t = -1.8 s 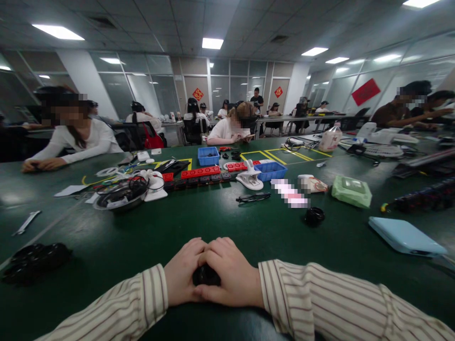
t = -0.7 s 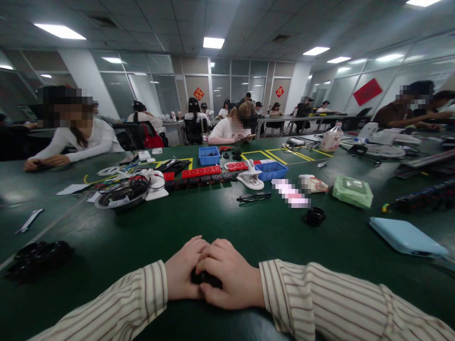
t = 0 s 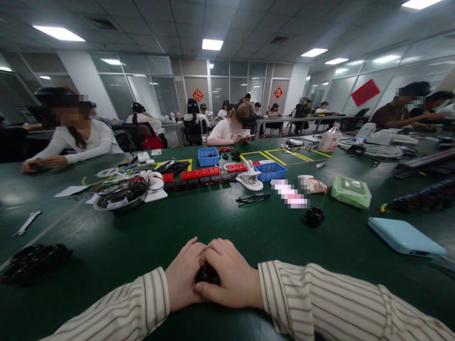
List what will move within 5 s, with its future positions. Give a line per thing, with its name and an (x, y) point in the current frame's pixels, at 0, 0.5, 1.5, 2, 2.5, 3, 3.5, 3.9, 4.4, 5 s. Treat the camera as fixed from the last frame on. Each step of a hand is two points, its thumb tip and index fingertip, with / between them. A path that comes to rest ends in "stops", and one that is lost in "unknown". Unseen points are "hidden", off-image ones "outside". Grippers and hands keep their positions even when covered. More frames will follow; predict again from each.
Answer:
left hand: (214, 295)/(216, 262) (210, 296)/(219, 257) (210, 299)/(222, 252) (211, 289)/(213, 267) (209, 302)/(219, 253) (211, 291)/(214, 265) (210, 302)/(220, 257) (211, 292)/(214, 265) (209, 301)/(218, 259) (205, 292)/(214, 270)
right hand: (197, 292)/(203, 269) (208, 298)/(193, 287) (209, 302)/(192, 288) (203, 290)/(197, 270) (202, 302)/(190, 275) (200, 291)/(199, 271) (202, 302)/(192, 278) (197, 293)/(201, 268) (205, 301)/(189, 281) (204, 291)/(200, 279)

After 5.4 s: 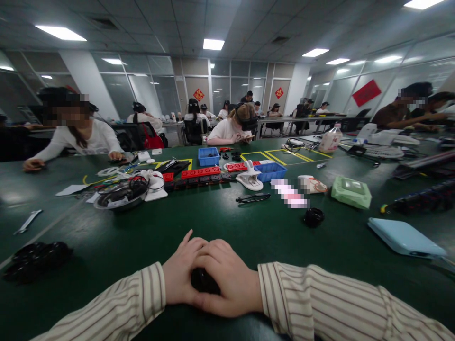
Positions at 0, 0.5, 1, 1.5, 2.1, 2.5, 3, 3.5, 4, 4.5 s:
black plastic ring nut: (205, 278) (205, 280) (205, 273) (206, 273) (206, 272) (206, 271) (205, 270) (240, 226) (262, 239) (263, 247)
black threaded connector body: (203, 285) (204, 284) (206, 283) (206, 281) (206, 279) (204, 278) (202, 276) (214, 268) (217, 263) hidden
left hand: (210, 304)/(217, 257) (204, 294)/(214, 271) (212, 303)/(217, 257) (206, 297)/(215, 265) (211, 292)/(214, 261) (206, 294)/(219, 257) (211, 291)/(216, 258) (210, 290)/(214, 262) (207, 297)/(214, 244) (175, 259)/(197, 221)
right hand: (195, 303)/(192, 272) (206, 294)/(195, 285) (191, 304)/(197, 266) (207, 299)/(192, 287) (197, 293)/(198, 266) (207, 300)/(189, 289) (195, 292)/(199, 263) (230, 231)/(234, 219) (257, 249)/(263, 236) (203, 289)/(194, 264)

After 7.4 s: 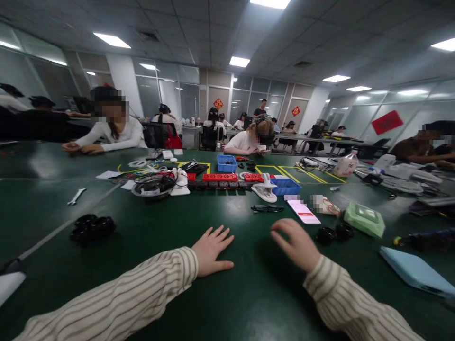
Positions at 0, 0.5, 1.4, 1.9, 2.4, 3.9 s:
black plastic cable gland: hidden (91, 228) (239, 280) (236, 265) (232, 268) (231, 262)
right hand: (278, 233)/(276, 231) (93, 237)/(89, 218) (249, 299)/(235, 270) (233, 278)/(230, 259) (234, 280)/(227, 264) (231, 276)/(226, 249)

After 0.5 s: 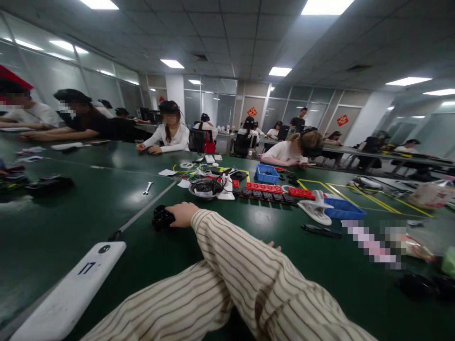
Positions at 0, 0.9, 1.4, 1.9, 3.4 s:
black plastic cable gland: (166, 218) (308, 310) (300, 290) (296, 292) (295, 285)
right hand: (167, 225)/(164, 209) (326, 338)/(303, 296) (303, 305)/(295, 282) (304, 309)/(293, 287) (303, 303)/(291, 269)

